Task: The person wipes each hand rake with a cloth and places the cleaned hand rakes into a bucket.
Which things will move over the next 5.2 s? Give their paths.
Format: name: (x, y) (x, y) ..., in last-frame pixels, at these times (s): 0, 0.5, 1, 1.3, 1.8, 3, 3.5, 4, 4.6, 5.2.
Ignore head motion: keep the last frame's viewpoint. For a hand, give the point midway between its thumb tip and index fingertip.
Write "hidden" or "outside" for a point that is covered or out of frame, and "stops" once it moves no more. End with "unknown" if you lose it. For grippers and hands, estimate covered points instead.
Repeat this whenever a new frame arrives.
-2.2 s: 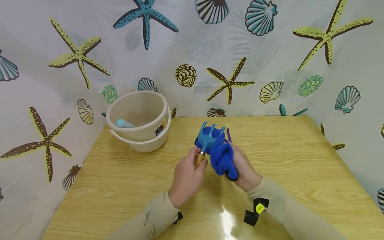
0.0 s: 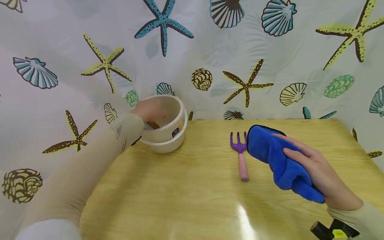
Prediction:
purple hand rake with pink handle: (241, 155) (241, 155) (242, 154) (239, 153) (230, 157) (226, 167) (227, 168) (229, 170) (230, 171) (223, 167)
blue and black cloth: (281, 161) (287, 156) (284, 161) (283, 163) (274, 153) (240, 146) (226, 150) (222, 155) (231, 149) (218, 151)
left hand: (166, 117) (224, 152) (245, 163) (240, 163) (230, 163) (226, 176) (228, 176) (230, 178) (230, 178) (225, 176)
right hand: (277, 140) (288, 136) (284, 140) (282, 142) (273, 134) (239, 140) (232, 148) (230, 155) (235, 148) (226, 152)

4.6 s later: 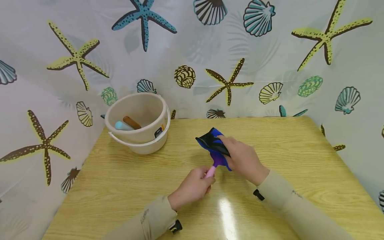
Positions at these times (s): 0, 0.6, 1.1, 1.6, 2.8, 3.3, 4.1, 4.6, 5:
purple hand rake with pink handle: (214, 167) (207, 163) (212, 166) (209, 166) (210, 163) (212, 167) (204, 160) stops
blue and black cloth: (215, 145) (202, 148) (205, 139) (206, 151) (211, 148) (212, 155) (212, 149) (218, 140) (214, 151)
left hand: (214, 174) (209, 172) (213, 175) (212, 173) (213, 170) (214, 174) (210, 164) (210, 167) (208, 167)
right hand: (219, 144) (210, 149) (212, 140) (209, 149) (215, 145) (218, 153) (214, 148) (224, 138) (216, 149)

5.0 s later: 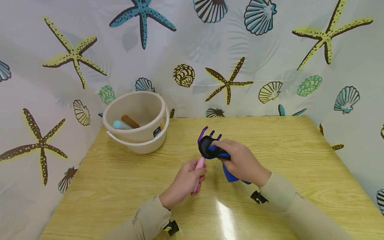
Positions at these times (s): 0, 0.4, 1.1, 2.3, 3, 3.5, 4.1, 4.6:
purple hand rake with pink handle: (203, 159) (205, 158) (206, 156) (208, 158) (212, 163) (211, 163) (210, 165) (207, 167)
blue and black cloth: (214, 151) (213, 148) (216, 138) (215, 124) (210, 134) (212, 147) (215, 152) (209, 156)
left hand: (208, 167) (208, 167) (210, 165) (212, 168) (214, 172) (214, 172) (213, 174) (212, 170)
right hand: (215, 149) (215, 146) (221, 136) (218, 126) (215, 132) (211, 146) (214, 149) (210, 154)

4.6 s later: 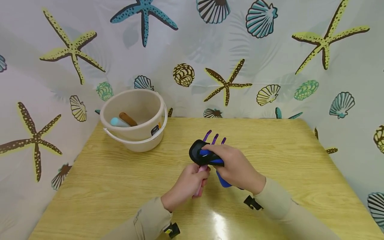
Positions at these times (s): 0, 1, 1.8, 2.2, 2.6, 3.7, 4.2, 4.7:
purple hand rake with pink handle: (205, 167) (204, 163) (206, 161) (208, 159) (202, 159) (205, 157) stops
blue and black cloth: (208, 156) (210, 153) (207, 150) (214, 138) (211, 151) (232, 137) (234, 120) (220, 134)
right hand: (209, 154) (211, 151) (209, 145) (219, 138) (212, 149) (234, 124) (234, 124) (226, 130)

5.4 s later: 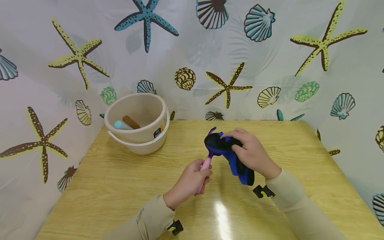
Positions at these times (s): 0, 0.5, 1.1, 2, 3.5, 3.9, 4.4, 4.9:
blue and black cloth: (229, 151) (218, 152) (229, 159) (225, 147) (224, 142) (232, 140) (225, 150) (216, 148)
right hand: (226, 139) (209, 151) (216, 147) (222, 139) (226, 135) (237, 128) (221, 141) (216, 143)

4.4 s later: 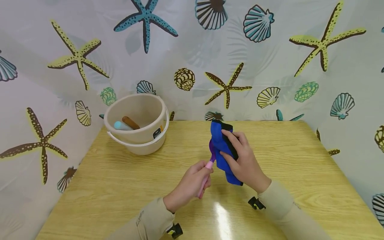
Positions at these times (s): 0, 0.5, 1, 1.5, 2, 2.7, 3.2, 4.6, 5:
purple hand rake with pink handle: (212, 161) (211, 164) (202, 159) (206, 161) (208, 164) (209, 165) (211, 166) (210, 158) (209, 154)
blue and black cloth: (224, 150) (215, 148) (233, 136) (208, 150) (218, 147) (212, 151) (223, 150) (221, 150) (217, 146)
left hand: (213, 167) (212, 169) (205, 167) (207, 167) (208, 171) (210, 170) (211, 168) (212, 164) (211, 159)
right hand: (221, 142) (215, 144) (232, 125) (208, 143) (215, 139) (207, 140) (218, 139) (220, 143) (218, 135)

